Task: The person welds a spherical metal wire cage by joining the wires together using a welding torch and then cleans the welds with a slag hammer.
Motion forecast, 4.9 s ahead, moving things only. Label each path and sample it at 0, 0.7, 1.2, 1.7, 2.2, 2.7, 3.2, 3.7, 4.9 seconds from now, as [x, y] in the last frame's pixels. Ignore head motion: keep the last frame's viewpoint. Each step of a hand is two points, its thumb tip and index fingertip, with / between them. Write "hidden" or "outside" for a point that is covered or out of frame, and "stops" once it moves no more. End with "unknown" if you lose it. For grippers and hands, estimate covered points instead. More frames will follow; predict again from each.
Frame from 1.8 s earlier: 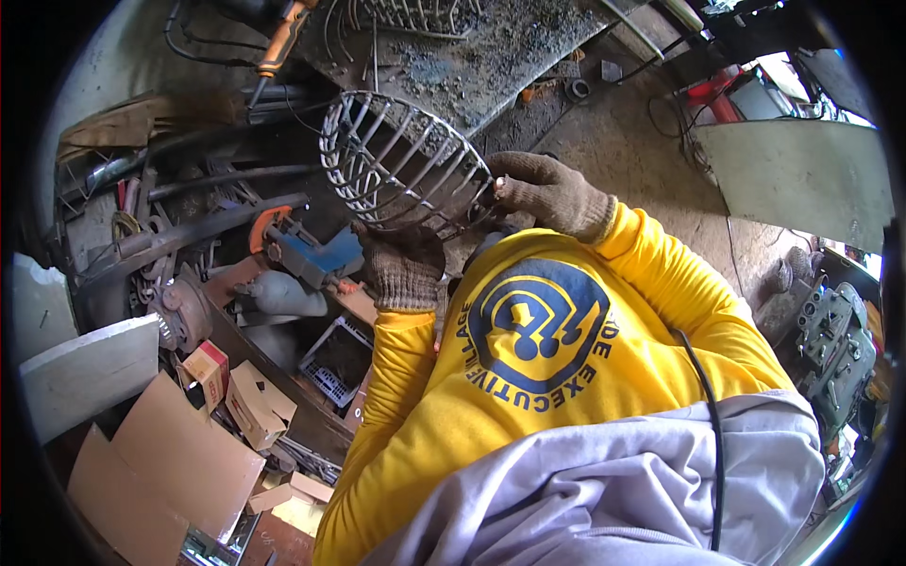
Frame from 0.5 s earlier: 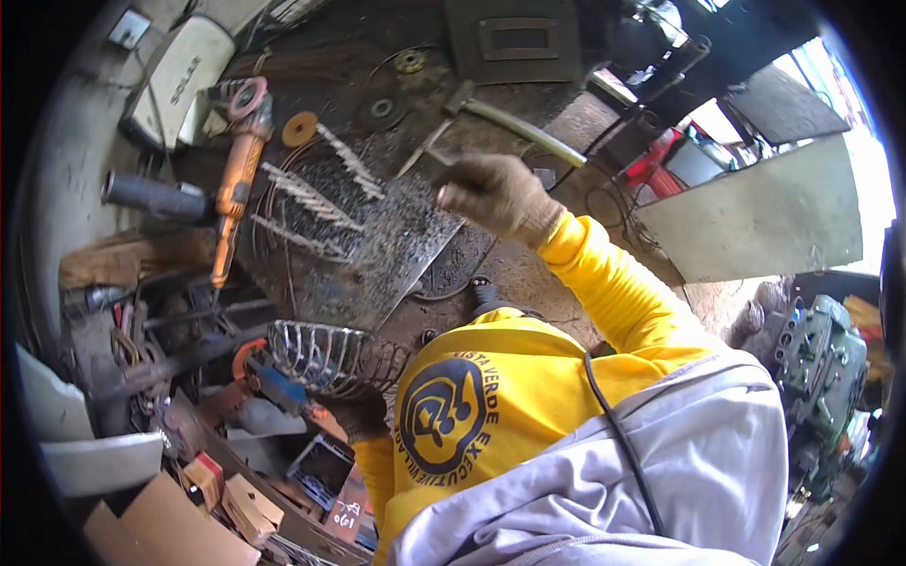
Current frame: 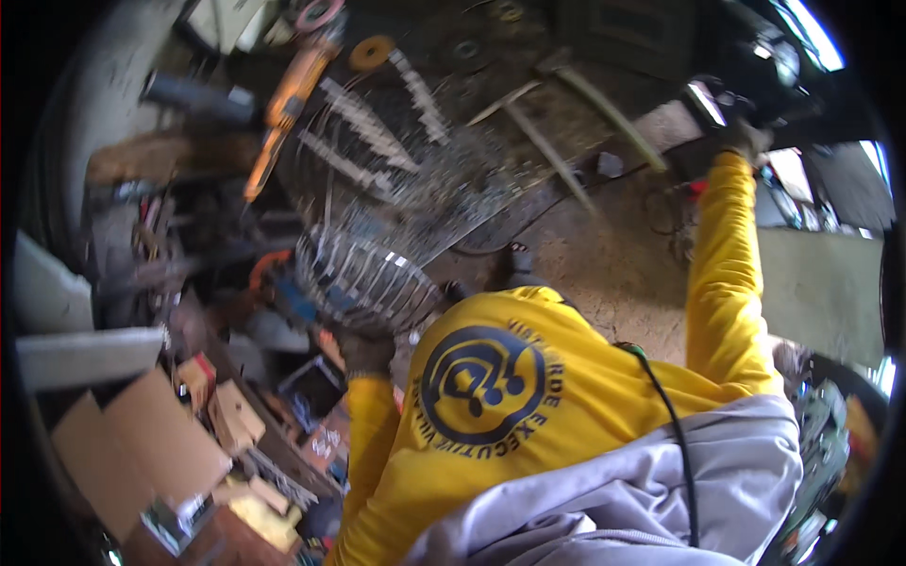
spherical metal wire cage: [365, 283] [375, 276] [370, 270] [367, 267] [341, 268] [340, 264] [337, 267] hidden [349, 258]
welding electrode holder with rod: [776, 116] [798, 173] [679, 296] [574, 288] [558, 239] [537, 241] [541, 237] hidden [543, 296]
left hand: [319, 307]/[352, 322] [322, 307]/[345, 287] [312, 294]/[345, 268] [307, 287]/[322, 273] [295, 291]/[287, 280] [303, 291]/[294, 283] [296, 287]/[284, 282] [303, 292]/[295, 284] [292, 263]/[290, 259]
right hand: [737, 90]/[758, 108] [797, 145]/[804, 143] [636, 318]/[653, 288] [554, 332]/[575, 309] [558, 298]/[589, 260] [550, 299]/[579, 257] [550, 300]/[580, 260] [550, 298]/[579, 269] [526, 345]/[550, 309]

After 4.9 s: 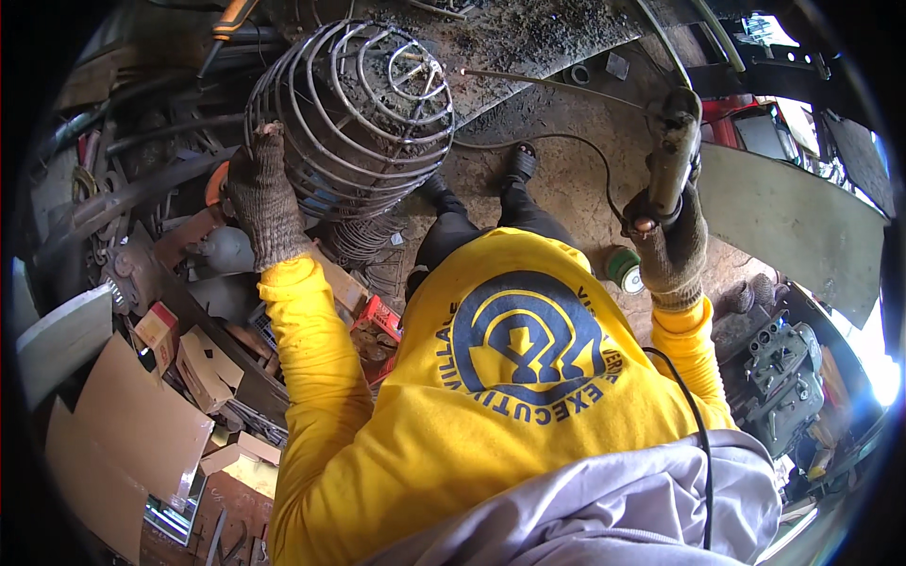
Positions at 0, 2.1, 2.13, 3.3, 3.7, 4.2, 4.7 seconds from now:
welding electrode holder with rod: [674, 153] [656, 150] [656, 150] [676, 144] [652, 153] [643, 148] [639, 144]
left hand: [269, 130]/[263, 134] [271, 150]/[270, 130] [270, 150]/[270, 130] [274, 147]/[264, 124] [260, 132]/[266, 135] [260, 130]/[268, 126] [268, 149]/[252, 136]
right hand: [635, 217]/[649, 178] [623, 214]/[642, 171] [626, 213]/[642, 173] [638, 208]/[645, 175] [618, 217]/[635, 174] [613, 209]/[630, 165] [621, 203]/[625, 161]

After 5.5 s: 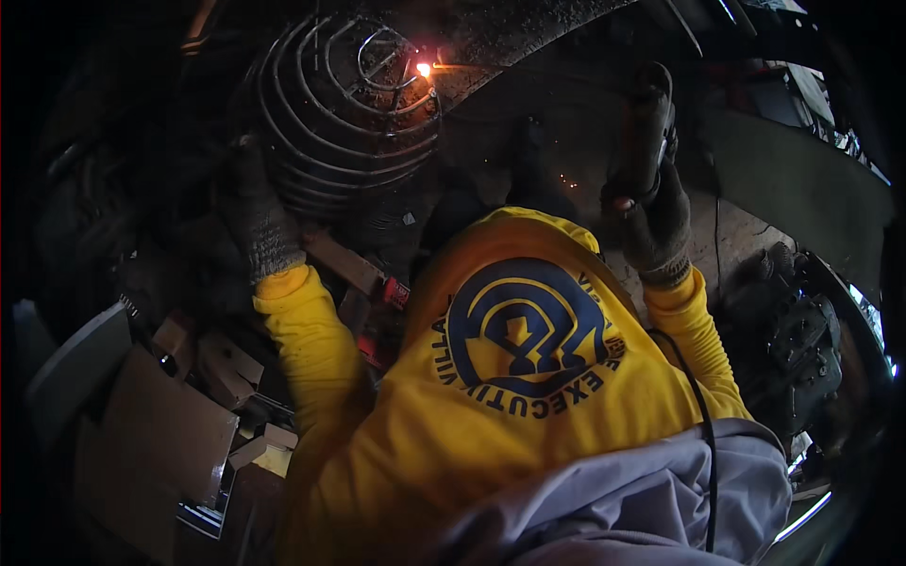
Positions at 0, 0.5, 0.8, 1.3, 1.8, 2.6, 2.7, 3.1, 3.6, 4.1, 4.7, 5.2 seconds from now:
welding electrode holder with rod: [647, 130] [651, 144] [659, 143] [649, 147] [648, 149] [634, 143] [634, 144] [645, 147] [636, 146] [630, 147] [650, 155] [628, 155]
left hand: [243, 147]/[229, 138] [235, 141]/[243, 141] [234, 146]/[249, 142] [243, 140]/[244, 140] [242, 136]/[243, 138] [242, 156]/[239, 142] [243, 154]/[239, 140] [240, 151]/[250, 139] [238, 154]/[241, 139] [239, 159]/[234, 141] [239, 149]/[242, 130] [257, 141]/[229, 130]
right hand: [618, 200]/[631, 146] [613, 210]/[622, 166] [614, 207]/[623, 165] [617, 217]/[622, 173] [616, 217]/[624, 173] [605, 209]/[621, 151] [598, 210]/[612, 153] [614, 212]/[622, 162] [608, 214]/[619, 168] [601, 212]/[626, 154] [615, 216]/[652, 149] [597, 216]/[611, 173]

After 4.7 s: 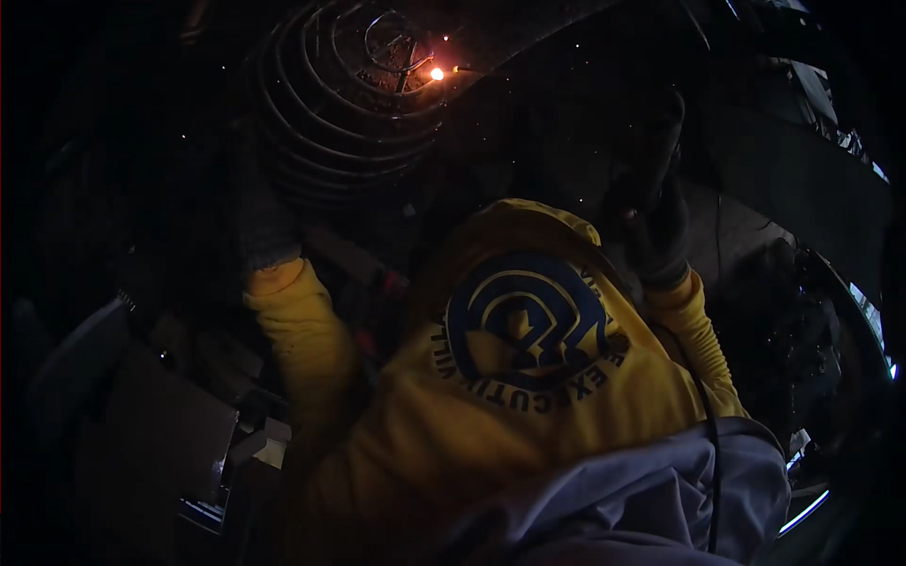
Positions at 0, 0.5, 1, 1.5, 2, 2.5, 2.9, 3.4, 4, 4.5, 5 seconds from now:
spherical metal wire cage: [341, 103] [337, 107] [334, 107] [335, 107] [348, 101] [366, 89] [368, 90] [367, 94] [379, 105] [408, 57] [397, 42]
welding electrode holder with rod: [657, 147] [634, 147] [625, 146] [620, 147] [648, 160] [635, 175] [633, 173] [642, 174] [658, 198] [660, 156] [690, 138]
left hand: [237, 139]/[241, 119] [256, 129]/[227, 120] [221, 121]/[230, 120] [228, 122]/[239, 107] [224, 123]/[241, 100] [237, 103]/[250, 89] [270, 103]/[302, 80] [248, 120]/[256, 98] [250, 133]/[255, 106] [304, 57]/[313, 56] [289, 66]/[307, 62]
right hand: [621, 209]/[659, 142] [602, 208]/[616, 165] [595, 207]/[607, 164] [592, 207]/[603, 156] [606, 204]/[641, 151] [604, 219]/[617, 181] [601, 218]/[616, 174] [618, 209]/[628, 159] [619, 237]/[644, 184] [624, 198]/[639, 161] [665, 191]/[672, 146]

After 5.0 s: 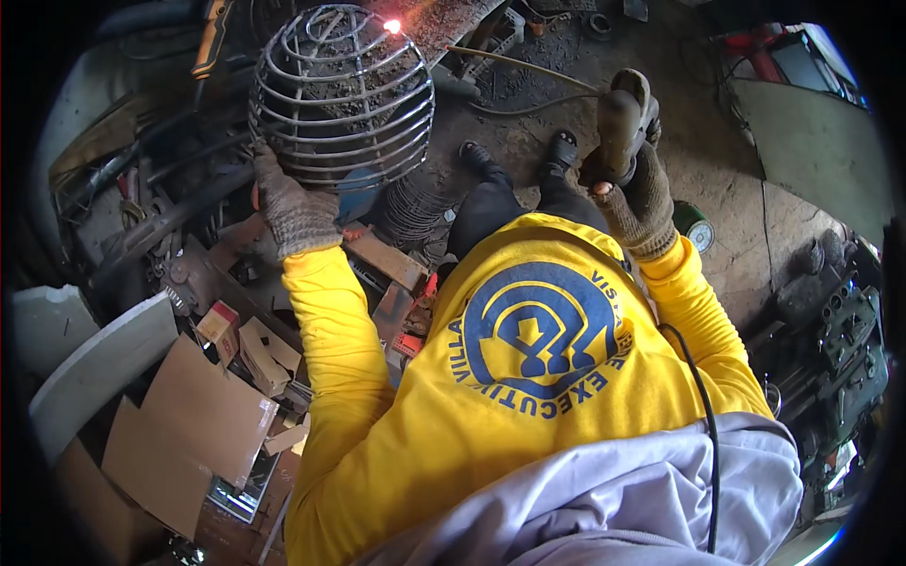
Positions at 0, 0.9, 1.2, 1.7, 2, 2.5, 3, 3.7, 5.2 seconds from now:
spherical metal wire cage: [343, 98] [327, 113] [327, 97] stops
welding electrode holder with rod: [621, 125] [548, 108] [543, 90] [521, 80] [529, 83] [540, 87] [527, 82] [557, 78] [533, 82]
left hand: [260, 139]/[281, 126] [268, 168]/[272, 155] [262, 146]/[270, 137] [266, 147]/[271, 132] [267, 142]/[269, 132] [259, 147]/[266, 132] [269, 144]/[274, 138] [255, 144]/[254, 138] [261, 141]/[267, 134]
right hand: [592, 187]/[608, 137] [520, 176]/[547, 129] [518, 157]/[544, 110] [501, 134]/[521, 107] [507, 114]/[520, 82] [514, 146]/[539, 104] [500, 144]/[530, 87] [519, 137]/[538, 101] [508, 139]/[524, 98]

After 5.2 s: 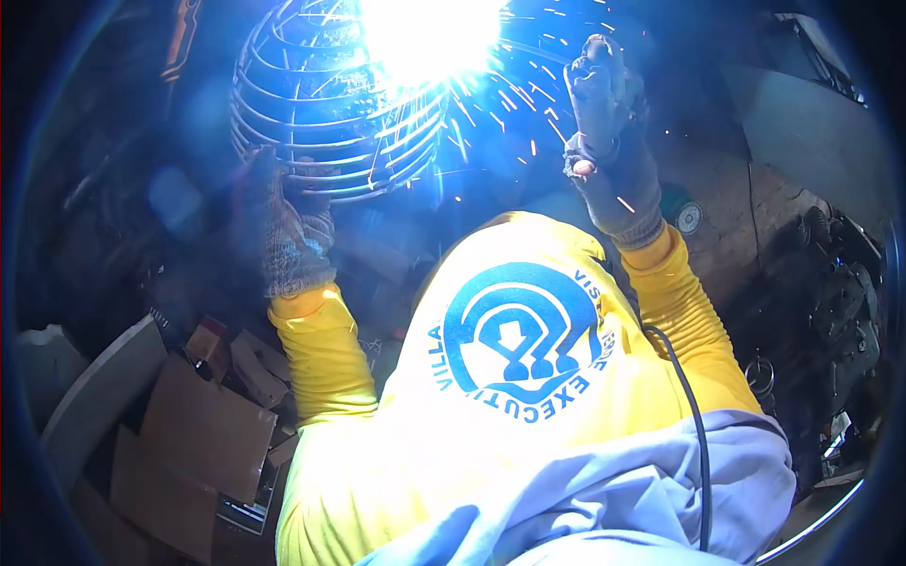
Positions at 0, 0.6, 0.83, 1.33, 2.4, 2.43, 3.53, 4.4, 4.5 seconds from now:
welding electrode holder with rod: [599, 98] [598, 106] [596, 107] [596, 105] [607, 112] [603, 114] [588, 113] [594, 122] [590, 122]
left hand: [259, 158]/[264, 148] [262, 151]/[264, 139] [252, 157]/[262, 142] [257, 158]/[265, 137] [262, 153]/[262, 142] [261, 151]/[261, 143] [245, 160]/[240, 138] [267, 152]/[275, 130] [265, 150]/[270, 136]
right hand: [572, 159]/[585, 113] [572, 173]/[592, 123] [568, 175]/[587, 124] [573, 167]/[584, 125] [581, 176]/[597, 128] [580, 177]/[597, 129] [568, 165]/[573, 132] [578, 181]/[594, 131] [574, 181]/[594, 131]

